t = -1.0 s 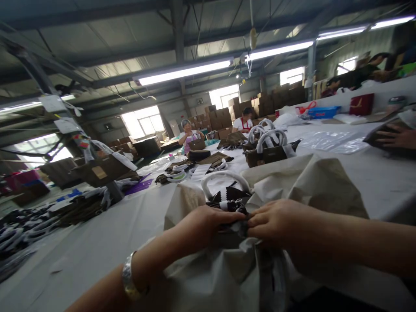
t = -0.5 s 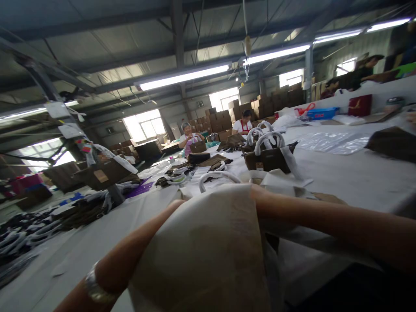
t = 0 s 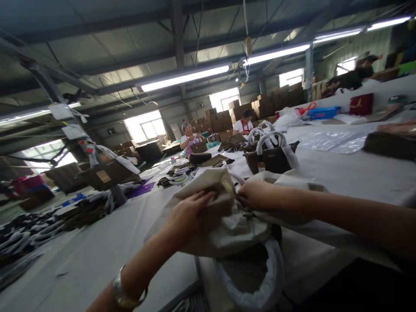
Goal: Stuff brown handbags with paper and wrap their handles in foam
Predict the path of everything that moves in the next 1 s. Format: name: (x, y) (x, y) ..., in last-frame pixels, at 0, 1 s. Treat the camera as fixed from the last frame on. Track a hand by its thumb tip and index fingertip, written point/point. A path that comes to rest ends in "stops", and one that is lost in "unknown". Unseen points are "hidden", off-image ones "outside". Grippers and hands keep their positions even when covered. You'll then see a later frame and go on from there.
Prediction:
sheet of stuffing paper: (231, 212) (230, 222)
left hand: (214, 215)/(218, 195) (191, 219)/(211, 202)
right hand: (240, 197)/(242, 202) (222, 233)/(205, 202)

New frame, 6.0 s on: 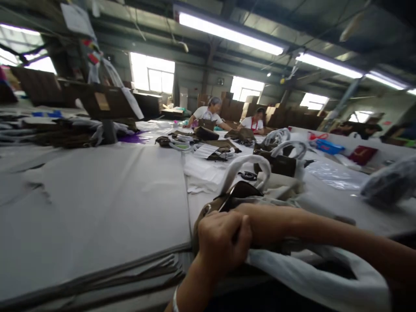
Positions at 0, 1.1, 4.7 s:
brown handbag with white-wrapped handles: (237, 227) (291, 248) (265, 241)
sheet of stuffing paper: (276, 194) (283, 180) hidden
left hand: (245, 219)/(244, 234) (269, 200)/(279, 178) (287, 218)/(274, 222)
right hand: (241, 215)/(240, 228) (318, 226)/(303, 211) (308, 221)/(287, 215)

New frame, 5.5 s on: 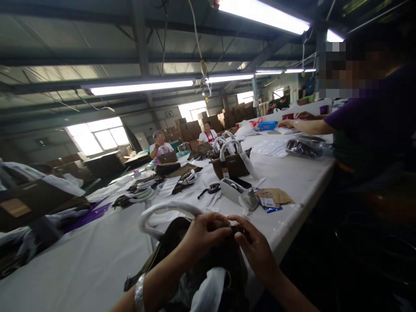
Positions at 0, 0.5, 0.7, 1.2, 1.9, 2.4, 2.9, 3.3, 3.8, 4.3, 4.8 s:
brown handbag with white-wrapped handles: (198, 264) (195, 275) (199, 267) (189, 262) (189, 271) (193, 275) (196, 284) (193, 271) (196, 259) (199, 247) (201, 237)
white serrated foam strip: hidden hidden hidden hidden hidden hidden hidden hidden hidden (212, 214) (233, 195)
left hand: (234, 234)/(232, 229) (219, 239)/(227, 238) (177, 252)/(188, 252) (130, 270)/(135, 263) (162, 251)/(162, 238) (157, 263)/(159, 274) (179, 243)/(183, 250) (155, 215)/(165, 218) unknown
right hand: (233, 232)/(228, 219) (230, 223)/(227, 222) (233, 211)/(233, 212) (230, 210)/(232, 201) (210, 235)/(205, 227) (214, 239)/(213, 244) (195, 234)/(187, 219) (221, 222)/(215, 213) (236, 213)/(232, 211) (216, 217)/(218, 216) (244, 207)/(241, 206)

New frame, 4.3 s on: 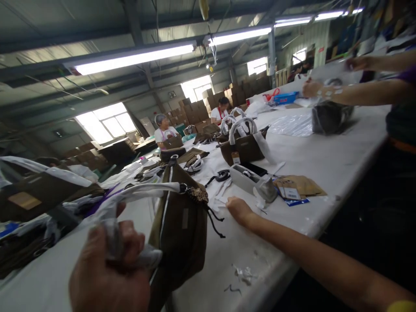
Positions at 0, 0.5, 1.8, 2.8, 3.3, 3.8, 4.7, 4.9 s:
brown handbag with white-wrapped handles: (205, 256) (208, 246) (218, 266) (220, 282) (217, 282) (220, 268) (200, 244) (199, 247)
white serrated foam strip: (221, 205) (247, 188) (219, 212) (222, 215) (219, 219) (221, 220) (188, 200) (194, 231)
right hand: (226, 209)/(228, 208) (267, 209)/(260, 205) (230, 266)/(226, 250) (213, 267)/(232, 278) (222, 267)/(214, 246) (257, 247)/(239, 239) (256, 219)/(253, 219) (262, 218)/(253, 215)

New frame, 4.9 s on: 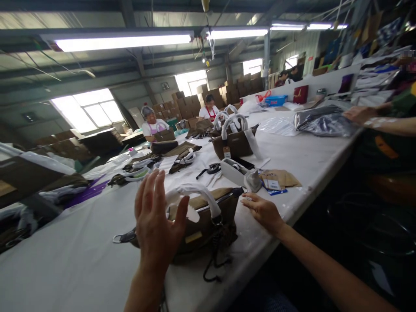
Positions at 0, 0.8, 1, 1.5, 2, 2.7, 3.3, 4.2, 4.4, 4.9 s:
thin clear plastic loop fastener: (240, 198) (270, 248) (254, 268) (238, 225) (233, 224) (226, 225) (221, 224) (235, 237) (235, 240) (232, 239)
left hand: (185, 196)/(164, 172) (246, 277)/(254, 274) (238, 284)/(245, 286) (216, 247)/(211, 232) (217, 243)/(213, 229) (207, 233)/(209, 224) (207, 231)/(210, 226) (230, 244)/(235, 242) stops
right hand: (246, 205)/(239, 203) (301, 231)/(291, 222) (280, 269)/(270, 255) (251, 230)/(241, 224) (245, 226)/(235, 222) (239, 225)/(232, 221) (236, 223)/(228, 220) (240, 236)/(237, 229) (237, 238)/(236, 228) (233, 239)/(232, 234)

